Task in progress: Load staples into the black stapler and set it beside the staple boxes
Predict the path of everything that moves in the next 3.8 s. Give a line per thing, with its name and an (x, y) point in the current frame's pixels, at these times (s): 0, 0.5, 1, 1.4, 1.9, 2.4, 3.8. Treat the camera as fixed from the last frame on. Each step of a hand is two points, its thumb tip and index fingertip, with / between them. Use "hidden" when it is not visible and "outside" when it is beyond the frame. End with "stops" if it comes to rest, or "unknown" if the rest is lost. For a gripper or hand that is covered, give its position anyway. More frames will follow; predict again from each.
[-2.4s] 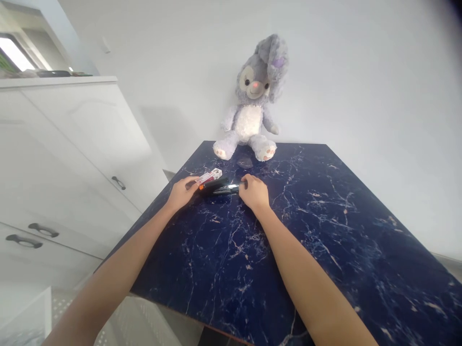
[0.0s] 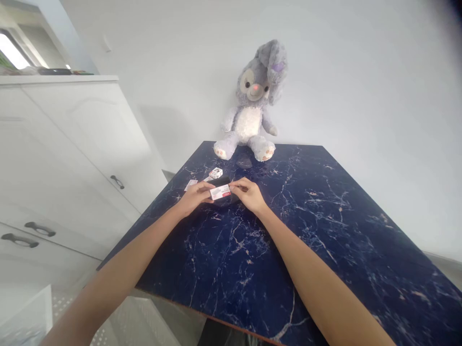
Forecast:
black stapler: (222, 182) (222, 182) (222, 182) (222, 182) (216, 188) (217, 192) (213, 195)
red and white staple box: (220, 192) (225, 194) (225, 196) (214, 189) (202, 181) stops
left hand: (215, 191)/(214, 189) (221, 200)/(222, 193) (228, 207)/(227, 185) unknown
right hand: (230, 187)/(229, 186) (234, 187)/(236, 185) (231, 188)/(227, 187) (242, 187)/(238, 182) (239, 192)/(241, 177) (236, 191)/(242, 173) (234, 190)/(232, 187)

